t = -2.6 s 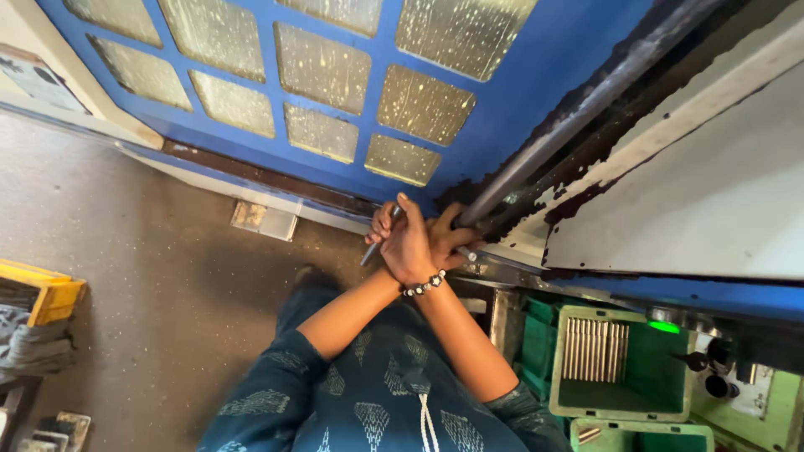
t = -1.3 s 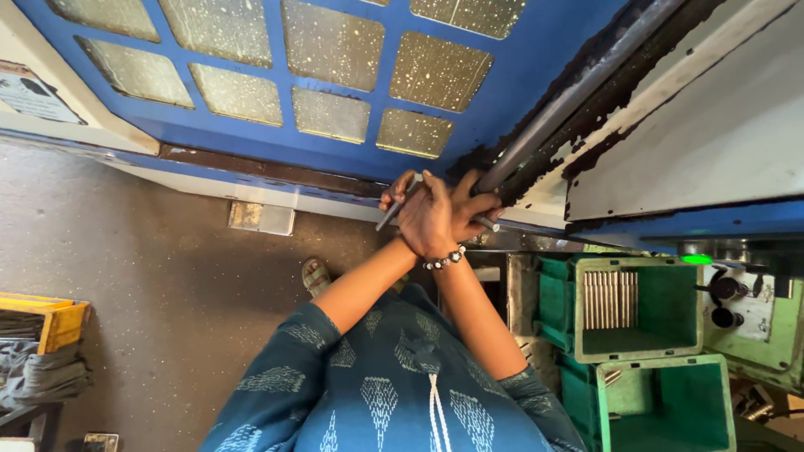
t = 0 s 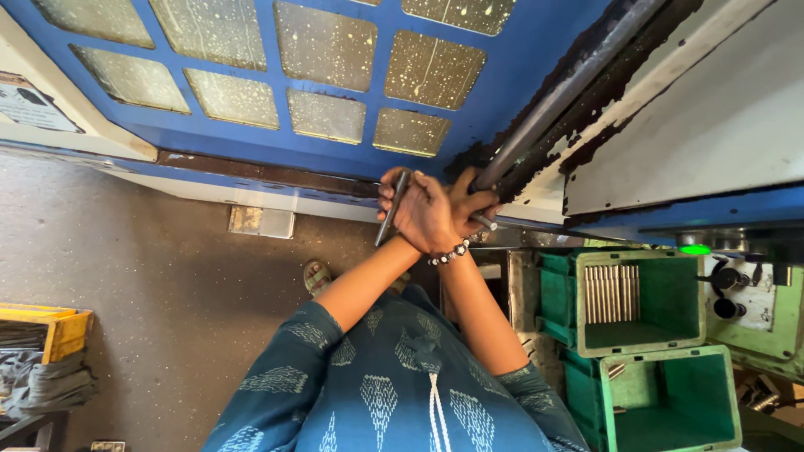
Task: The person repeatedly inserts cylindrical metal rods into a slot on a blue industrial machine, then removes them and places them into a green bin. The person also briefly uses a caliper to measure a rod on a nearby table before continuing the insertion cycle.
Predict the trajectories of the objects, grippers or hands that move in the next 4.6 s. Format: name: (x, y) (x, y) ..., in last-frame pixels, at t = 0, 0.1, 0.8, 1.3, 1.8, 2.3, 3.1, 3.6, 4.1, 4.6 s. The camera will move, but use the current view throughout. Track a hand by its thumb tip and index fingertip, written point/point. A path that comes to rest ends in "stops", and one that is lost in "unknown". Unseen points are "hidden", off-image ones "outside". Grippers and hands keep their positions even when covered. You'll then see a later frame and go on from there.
left hand: (488, 215)/(492, 201) (491, 214)/(493, 201) (404, 194)/(400, 188) (379, 201)/(392, 214) (381, 206)/(391, 214) (384, 203)/(393, 211) (475, 206)/(476, 195) (493, 210)/(492, 199) stops
right hand: (418, 171)/(388, 181) (415, 172)/(390, 181) (420, 169)/(394, 173) (436, 162)/(404, 196) (470, 168)/(432, 184) (432, 171)/(403, 191) (415, 173)/(389, 177) (419, 166)/(388, 173) (414, 169)/(385, 181) (416, 174)/(392, 184)

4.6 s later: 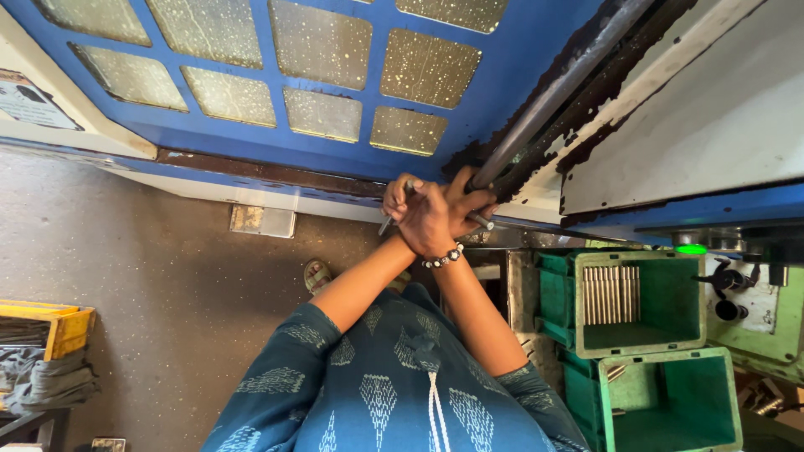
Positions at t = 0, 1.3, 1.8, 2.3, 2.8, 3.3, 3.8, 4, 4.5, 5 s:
dark grey steel rod: (396, 210) (395, 209) (393, 206) (391, 202) (399, 182) (397, 189) (401, 189) (400, 188) (403, 197) (399, 205)
left hand: (490, 214)/(493, 199) (458, 187)/(461, 176) (488, 211)/(493, 198) (489, 211)/(492, 199) (485, 213)/(491, 197) (487, 213)/(491, 198) (472, 209)/(481, 188) (479, 212)/(481, 192) (476, 212)/(477, 195) (485, 211)/(487, 197)
right hand: (415, 173)/(391, 183) (413, 176)/(392, 185) (411, 172)/(392, 180) (419, 169)/(402, 175) (407, 171)/(402, 157) (421, 163)/(388, 162) (441, 154)/(401, 188) (441, 156)/(404, 193) (437, 160)/(411, 201) (422, 168)/(399, 203)

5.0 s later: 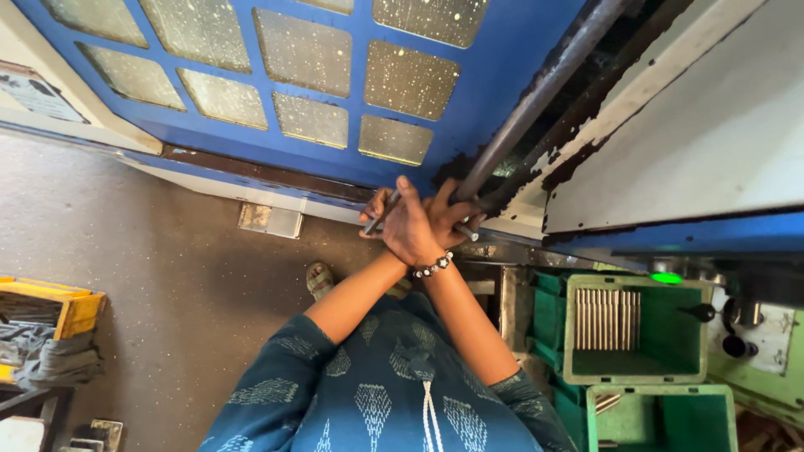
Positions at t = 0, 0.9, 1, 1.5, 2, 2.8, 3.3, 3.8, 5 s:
blue sliding machine door with windows and bar handle: (347, 82) (349, 80) (351, 82) (354, 55) (348, 65) (343, 54) (354, 59) (361, 54) (363, 57)
dark grey steel rod: (382, 212) (376, 201) (371, 198) (370, 196) (379, 212) (393, 212) (388, 200) (385, 201) (372, 199)
left hand: (471, 225)/(473, 211) (478, 224)/(477, 211) (474, 224)/(475, 210) (473, 227)/(476, 210) (471, 222)/(476, 206) (467, 224)/(471, 206) (372, 201)/(372, 185) (476, 227)/(481, 211) (475, 223)/(480, 215)
right hand: (406, 178)/(383, 211) (381, 183)/(360, 196) (382, 176)/(357, 189) (394, 166)/(362, 191) (399, 176)/(366, 203) (422, 181)/(382, 204) (432, 174)/(394, 180) (404, 173)/(381, 190) (358, 185)/(357, 186)

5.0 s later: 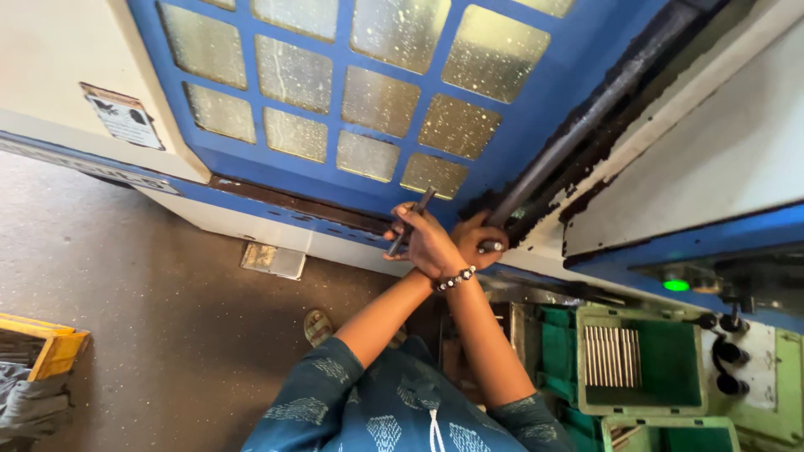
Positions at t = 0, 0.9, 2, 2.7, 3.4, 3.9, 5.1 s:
dark grey steel rod: (411, 222) (411, 229) (413, 237) (397, 237) (402, 228) stops
right hand: (401, 208)/(396, 211) (424, 216)/(393, 218) (432, 224)/(403, 247) (406, 218)/(389, 243) (419, 207)/(390, 225) (419, 205)/(389, 222) (427, 204)/(394, 220)

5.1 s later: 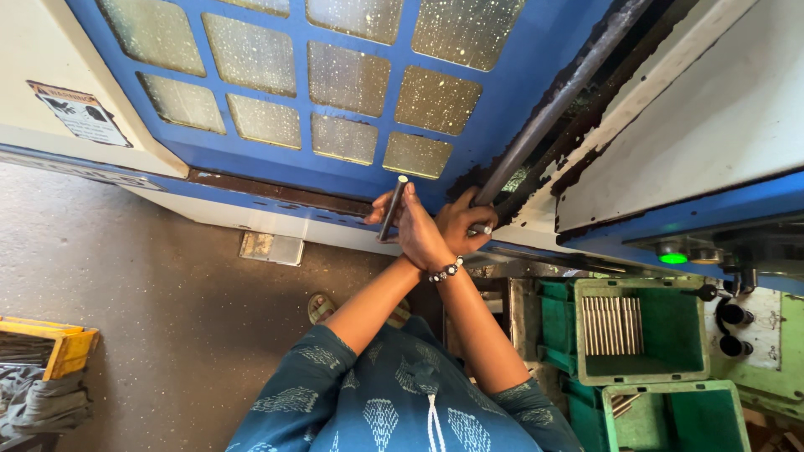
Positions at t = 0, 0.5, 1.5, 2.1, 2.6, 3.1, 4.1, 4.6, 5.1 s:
blue sliding machine door with windows and bar handle: (379, 84) (380, 85) (378, 84) (377, 84) (373, 83) (373, 86) (386, 85) (380, 85) (327, 72)
dark grey steel rod: (392, 210) (391, 209) (392, 209) (391, 209) (390, 212) (394, 222) (383, 197) (382, 188) (322, 185)
grey steel rod: (481, 229) (480, 229) (481, 228) (479, 229) (478, 231) (479, 233) (482, 232) (475, 228) (425, 222)
left hand: (485, 234)/(489, 221) (486, 234)/(490, 222) (484, 234)/(490, 222) (485, 234)/(490, 221) (486, 233)/(491, 219) (487, 234)/(490, 217) (487, 241)/(494, 224) (486, 231)/(485, 220) (431, 231)/(436, 214)
right hand: (413, 186)/(380, 205) (412, 186)/(380, 204) (411, 186)/(378, 205) (408, 187)/(378, 205) (403, 191)/(377, 211) (408, 201)/(385, 222) (404, 167)/(381, 184) (391, 165)/(378, 176) (342, 148)/(312, 181)

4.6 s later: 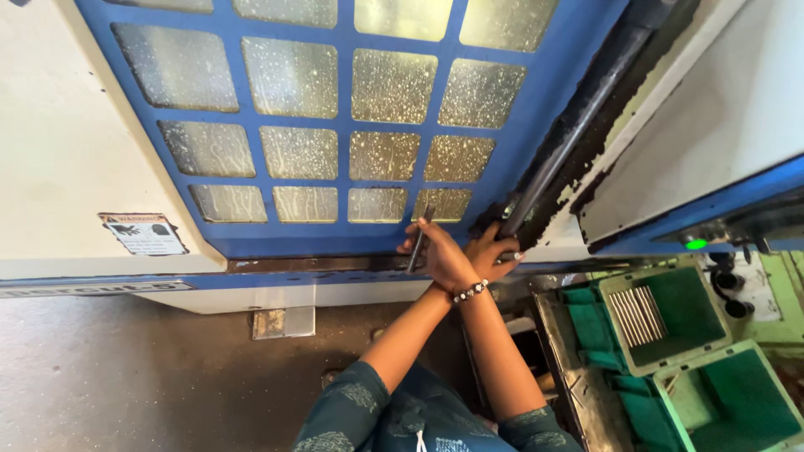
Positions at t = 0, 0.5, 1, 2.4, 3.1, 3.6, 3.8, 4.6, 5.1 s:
blue sliding machine door with windows and bar handle: (396, 151) (349, 150) (297, 144) (209, 147) (211, 153) (226, 153) (226, 157) (220, 153) (235, 174)
dark grey steel rod: (420, 240) (373, 250) hidden (345, 144) (328, 138) (319, 136) (321, 134) (320, 130) hidden
grey steel rod: (510, 256) (465, 261) (373, 286) (299, 264) (303, 263) (307, 261) (308, 264) (308, 259) (296, 243)
shiny machined steel rod: hidden hidden hidden (350, 155) (336, 174) (336, 192) (322, 163) (324, 157) (491, 274)
left hand: (522, 257)/(516, 247) (474, 268)/(472, 252) (401, 263)/(412, 232) (305, 260)/(314, 243) (307, 258)/(313, 242) (308, 256)/(315, 239) (310, 263)/(315, 242) (309, 260)/(314, 240) (304, 254)/(314, 241)
right hand: (425, 218)/(411, 230) (384, 213)/(362, 248) (395, 233)/(375, 281) (383, 133)/(359, 131) (341, 121)/(329, 136) (328, 146)/(343, 143) (306, 159)/(335, 132) (309, 155)/(341, 132) (480, 268)/(477, 258)

